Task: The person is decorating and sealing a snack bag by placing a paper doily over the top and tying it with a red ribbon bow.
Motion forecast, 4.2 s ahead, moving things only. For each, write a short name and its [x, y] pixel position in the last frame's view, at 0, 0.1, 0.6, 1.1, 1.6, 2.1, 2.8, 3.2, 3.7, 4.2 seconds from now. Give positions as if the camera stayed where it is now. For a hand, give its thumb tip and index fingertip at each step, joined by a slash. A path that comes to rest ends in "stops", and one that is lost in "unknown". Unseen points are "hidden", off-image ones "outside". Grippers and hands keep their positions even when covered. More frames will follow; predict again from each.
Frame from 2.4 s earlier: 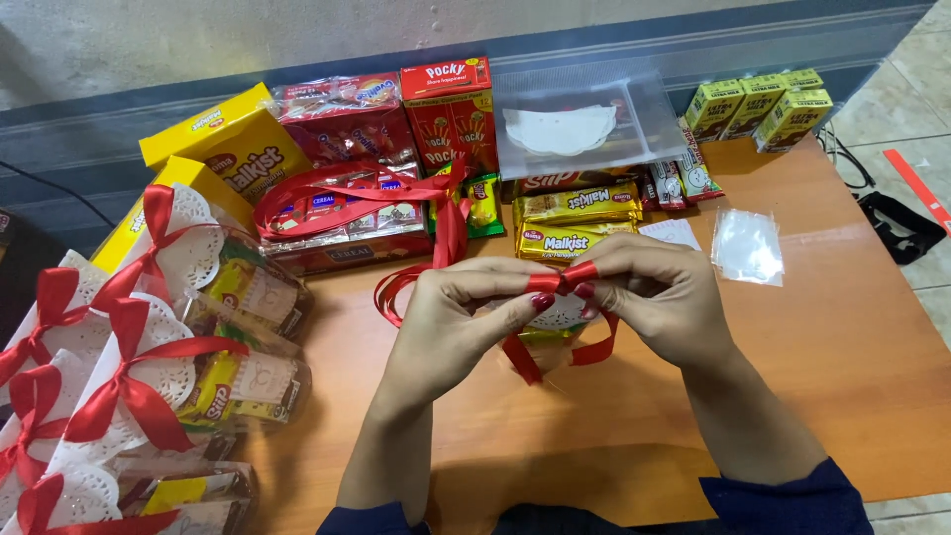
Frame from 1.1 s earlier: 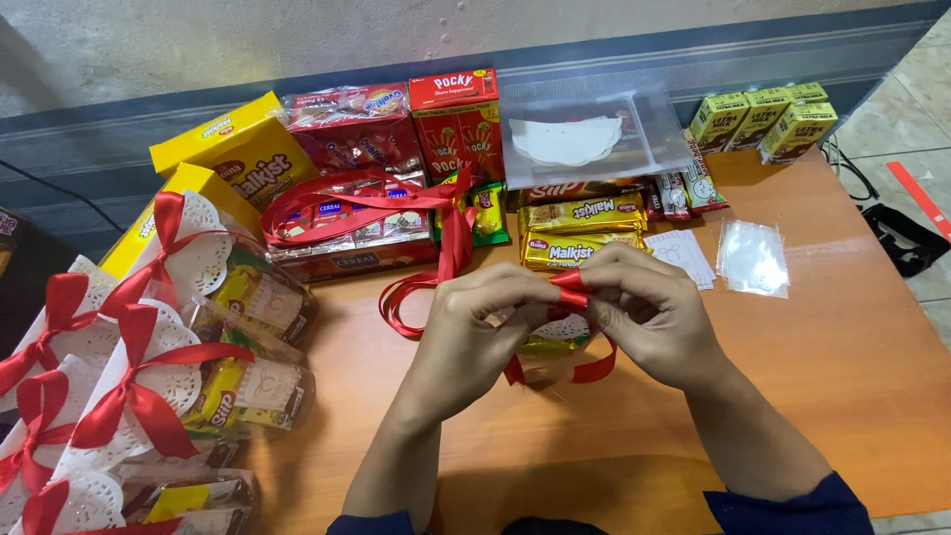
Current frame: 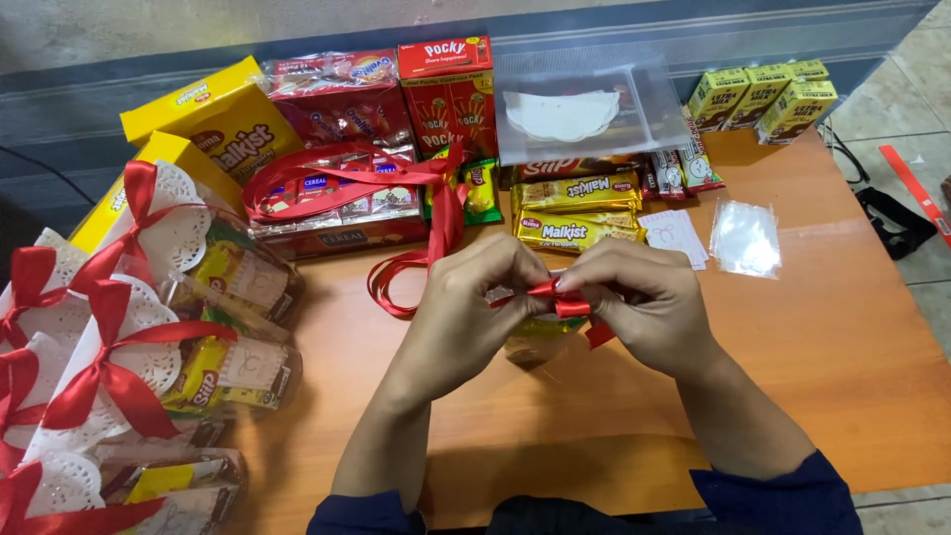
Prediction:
clear snack bag with white doily top: [538, 333] [539, 334] [542, 333] [549, 329] [548, 330] [547, 329] [553, 329] [549, 326] [559, 327] [542, 326]
left hand: [560, 301]/[539, 290] [559, 299]/[537, 295] [556, 298]/[533, 300] [562, 297]/[543, 301] [561, 297]/[549, 304] [555, 297]/[563, 305] [557, 303]/[558, 286] [552, 281]/[561, 272] [543, 277]/[576, 254] [542, 314]/[550, 275]
right hand: [567, 282]/[555, 285] [570, 281]/[557, 282] [566, 303]/[568, 295] [583, 279]/[590, 277] [586, 279]/[596, 281] [584, 287]/[591, 283] [568, 287]/[570, 291] [568, 274]/[569, 283] [573, 284]/[560, 302] [591, 287]/[566, 301]

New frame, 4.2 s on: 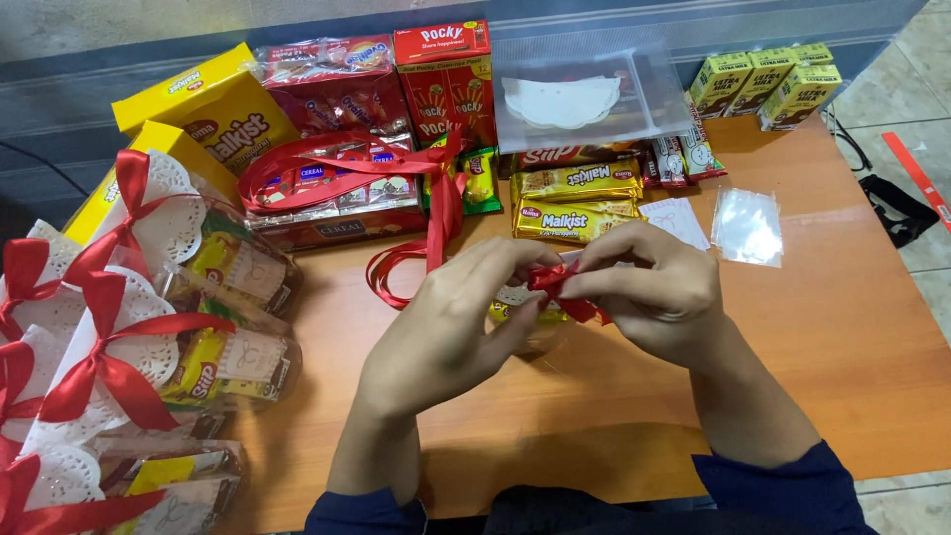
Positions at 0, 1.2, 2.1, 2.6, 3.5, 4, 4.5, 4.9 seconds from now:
clear snack bag with white doily top: [541, 314] [536, 303] [536, 299] [537, 293] [537, 291] [541, 289] [548, 292] [557, 294]
short red satin bow ribbon: [551, 281] [536, 274] [529, 263] [533, 258] [540, 253] [542, 250] [551, 255] [557, 258]
left hand: [541, 301]/[548, 262] [490, 259]/[502, 262] [490, 260]/[483, 257] [446, 239]/[479, 251] [464, 252]/[479, 260] [518, 249]/[518, 245] [522, 252]/[516, 255] [544, 286]/[528, 276]
right hand: [591, 274]/[565, 289] [590, 285]/[590, 278] [600, 246]/[602, 260] [605, 227]/[609, 245] [599, 295]/[607, 233] [583, 270]/[581, 250] [606, 249]/[603, 246] [597, 222]/[589, 221]

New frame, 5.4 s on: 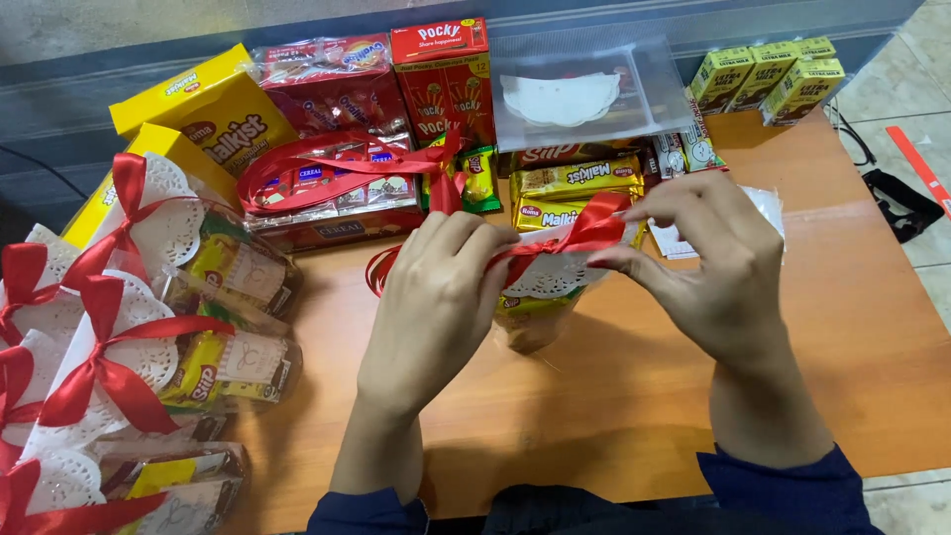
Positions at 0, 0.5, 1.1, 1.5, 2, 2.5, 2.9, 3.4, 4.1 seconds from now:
short red satin bow ribbon: [562, 245] [579, 236] [577, 248] [564, 244] stops
left hand: [506, 251]/[506, 246] [551, 240]/[545, 242] [566, 252]/[546, 237] [539, 238]/[539, 240] [538, 238]/[533, 239] [549, 248]/[531, 242] [537, 236]/[532, 243] stops
right hand: [589, 254]/[632, 215] [586, 251]/[591, 208] [585, 233]/[590, 231] [597, 240]/[602, 264] [552, 303]/[567, 280] [533, 299]/[560, 313] [572, 298]/[582, 311] [569, 316]/[590, 316] [574, 270]/[584, 257]

